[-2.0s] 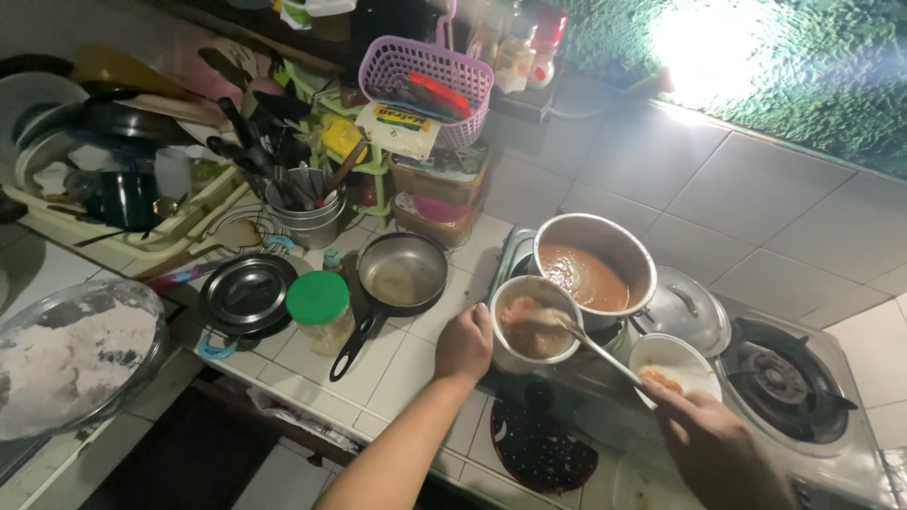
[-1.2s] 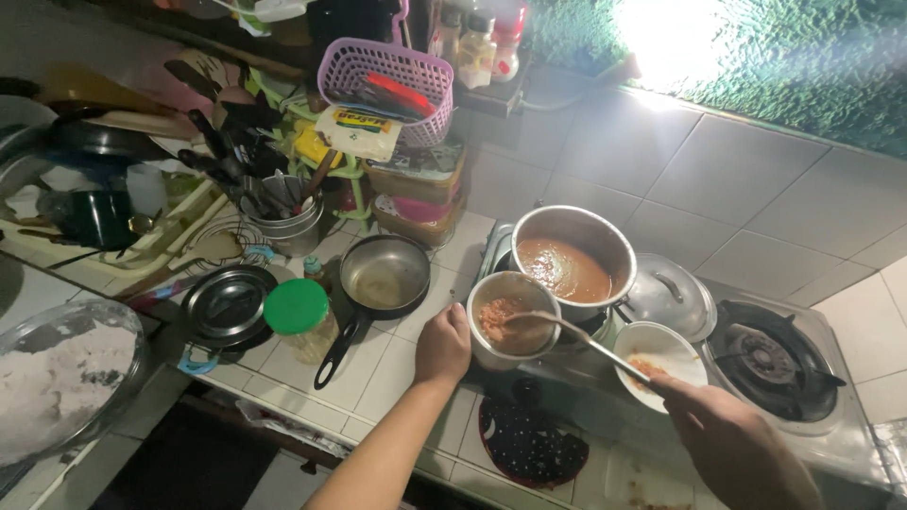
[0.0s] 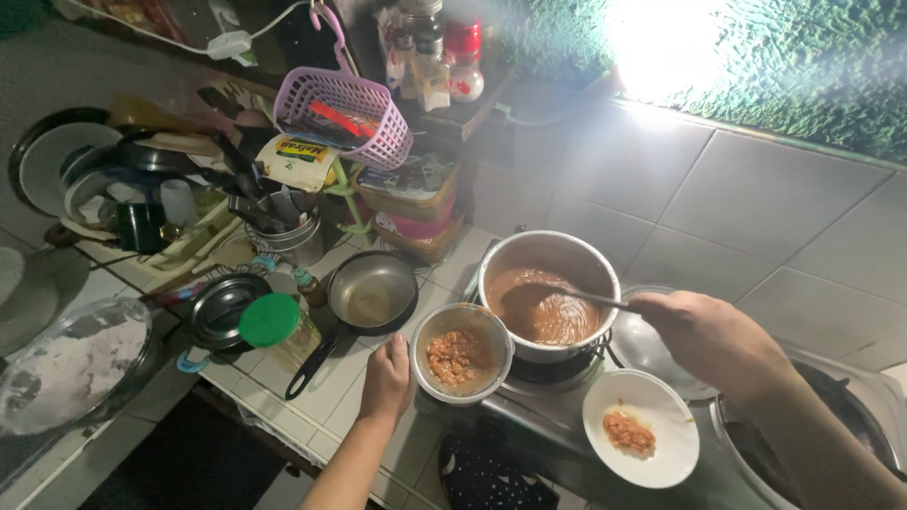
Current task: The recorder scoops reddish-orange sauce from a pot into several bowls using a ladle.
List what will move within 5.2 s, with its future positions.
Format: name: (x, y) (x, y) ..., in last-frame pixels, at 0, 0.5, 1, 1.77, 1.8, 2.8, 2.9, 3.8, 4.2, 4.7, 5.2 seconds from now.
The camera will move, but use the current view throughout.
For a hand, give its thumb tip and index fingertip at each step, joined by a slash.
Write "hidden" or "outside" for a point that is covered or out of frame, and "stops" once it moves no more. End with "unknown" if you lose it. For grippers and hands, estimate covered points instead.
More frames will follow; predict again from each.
long-handled metal ladle: (584, 296) (595, 319) (596, 326) (539, 365) (543, 365) (611, 303) (616, 296) (576, 310) (530, 360) (484, 406) (532, 436)
right hand: (656, 321)/(621, 309) (632, 326)/(614, 329) (644, 329)/(633, 340) (628, 472)/(615, 421) (643, 483)/(625, 428) (652, 326)/(646, 321) (647, 321)/(643, 313) (662, 329)/(644, 336) (610, 440)/(598, 413) (521, 497)/(520, 449) outside

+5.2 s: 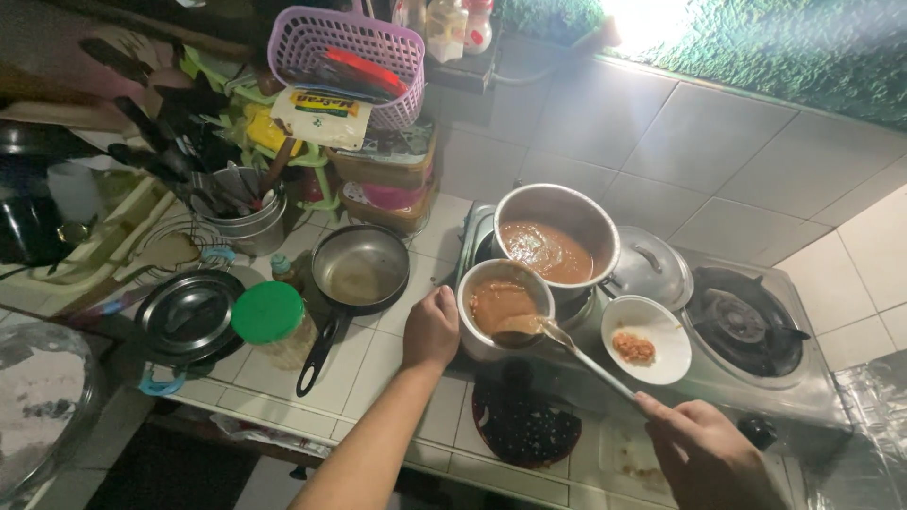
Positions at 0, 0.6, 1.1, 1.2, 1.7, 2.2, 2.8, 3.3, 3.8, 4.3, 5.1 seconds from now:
long-handled metal ladle: (581, 356) (564, 325) (573, 319) (572, 319) (577, 298) (585, 313) (572, 328) (583, 332) (575, 324) (588, 332) (574, 319)
right hand: (665, 417)/(640, 405) (624, 383)/(608, 363) (637, 377)/(616, 348) (647, 387)/(618, 353) (640, 363)/(622, 336) (667, 358)/(637, 333) (649, 394)/(623, 361) (651, 393)/(631, 364) (649, 384)/(623, 355) (659, 390)/(635, 360) (655, 380)/(622, 352)

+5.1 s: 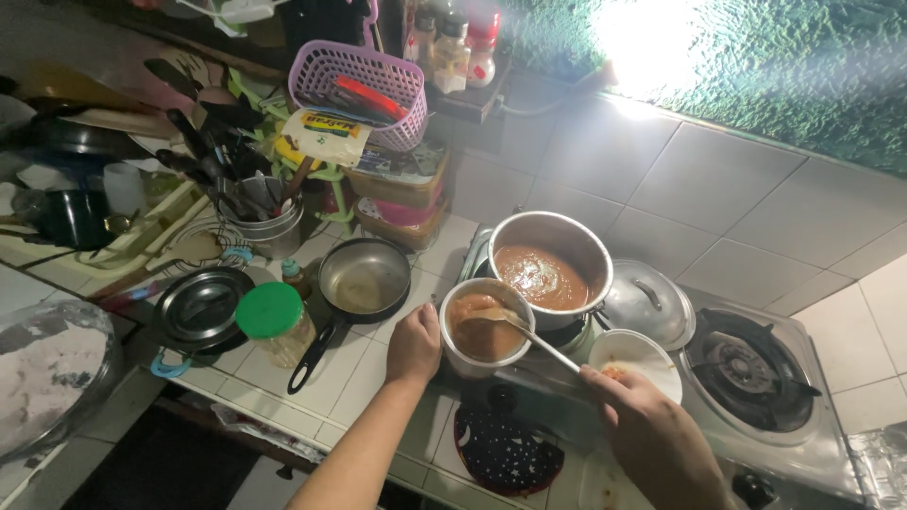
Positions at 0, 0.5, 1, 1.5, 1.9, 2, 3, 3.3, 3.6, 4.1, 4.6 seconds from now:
long-handled metal ladle: (540, 341) (566, 352) (561, 361) (541, 345) (549, 358) (560, 366) (551, 353) (549, 352) (550, 353) (563, 366) (554, 367)
right hand: (614, 412)/(582, 379) (637, 420)/(608, 387) (627, 427)/(603, 393) (604, 411)/(584, 380) (602, 419)/(589, 390) (625, 435)/(608, 405) (594, 414)/(586, 382) (595, 420)/(586, 383) (588, 418)/(584, 383) (635, 455)/(622, 409) (614, 438)/(608, 390)

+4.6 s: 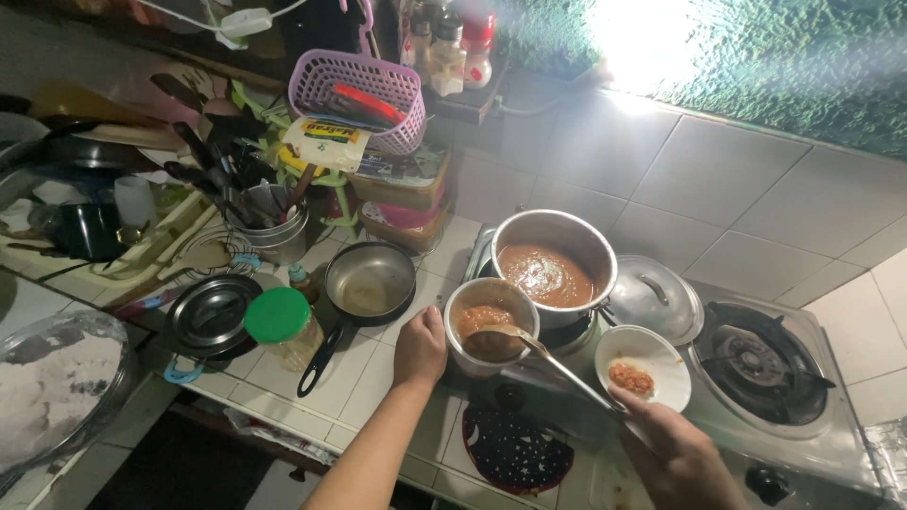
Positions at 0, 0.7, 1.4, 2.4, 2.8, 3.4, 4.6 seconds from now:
long-handled metal ladle: (560, 367) (529, 367) (532, 359) (552, 332) (551, 345) (547, 353) (532, 357)
right hand: (622, 437)/(614, 389) (563, 455)/(553, 411) (560, 432)/(549, 402) (585, 409)/(574, 384) (599, 407)/(592, 389) (593, 434)/(581, 408) (578, 427)/(559, 404)

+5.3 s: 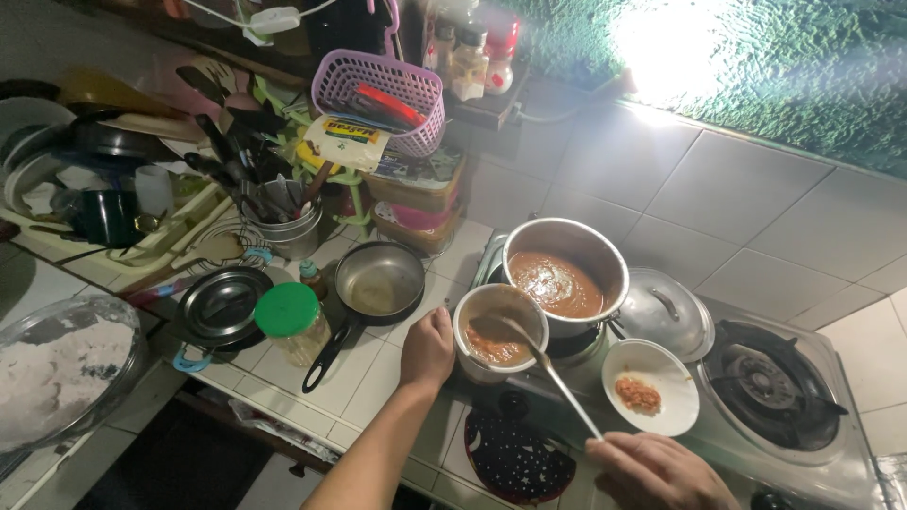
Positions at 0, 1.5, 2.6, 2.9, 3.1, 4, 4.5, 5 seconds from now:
long-handled metal ladle: (553, 374) (546, 348) (558, 364) (548, 365) (556, 354) (554, 351) (544, 365) (563, 370)
right hand: (599, 479)/(593, 443) (593, 423)/(583, 401) (611, 452)/(602, 424) (594, 438)/(583, 422) (603, 433)/(589, 412) (593, 427)/(584, 407) (579, 433)/(574, 415) (623, 455)/(598, 431)

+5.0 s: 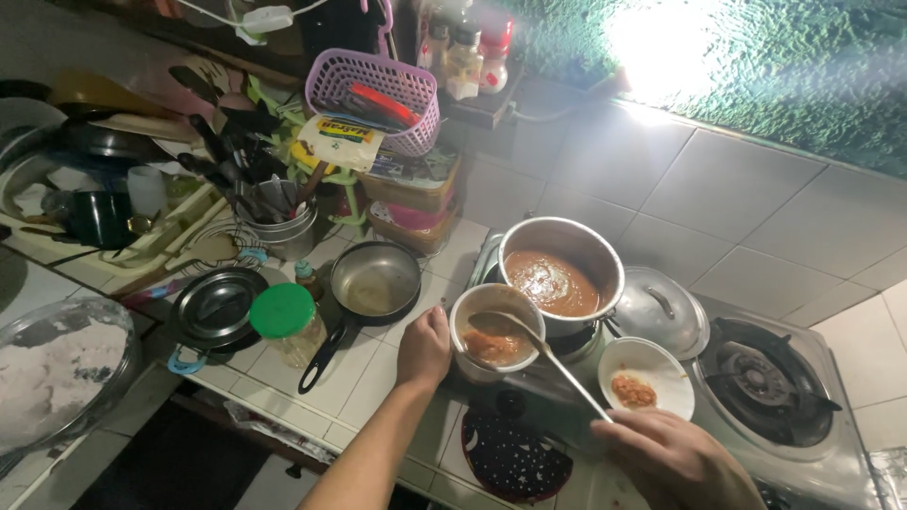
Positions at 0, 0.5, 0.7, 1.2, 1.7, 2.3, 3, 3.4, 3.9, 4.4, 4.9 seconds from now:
long-handled metal ladle: (560, 367) (555, 365) (563, 363) (570, 353) (552, 348) (574, 373) (548, 365) (552, 379) (561, 369) (582, 355) (576, 349)
right hand: (620, 450)/(595, 427) (622, 439)/(586, 423) (619, 443)/(595, 416) (622, 441)/(606, 411) (589, 433)/(579, 407) (648, 477)/(625, 443) (585, 434)/(581, 419) (606, 482)/(602, 448) (609, 456)/(595, 425) (641, 443)/(631, 426) (634, 433)/(625, 420)

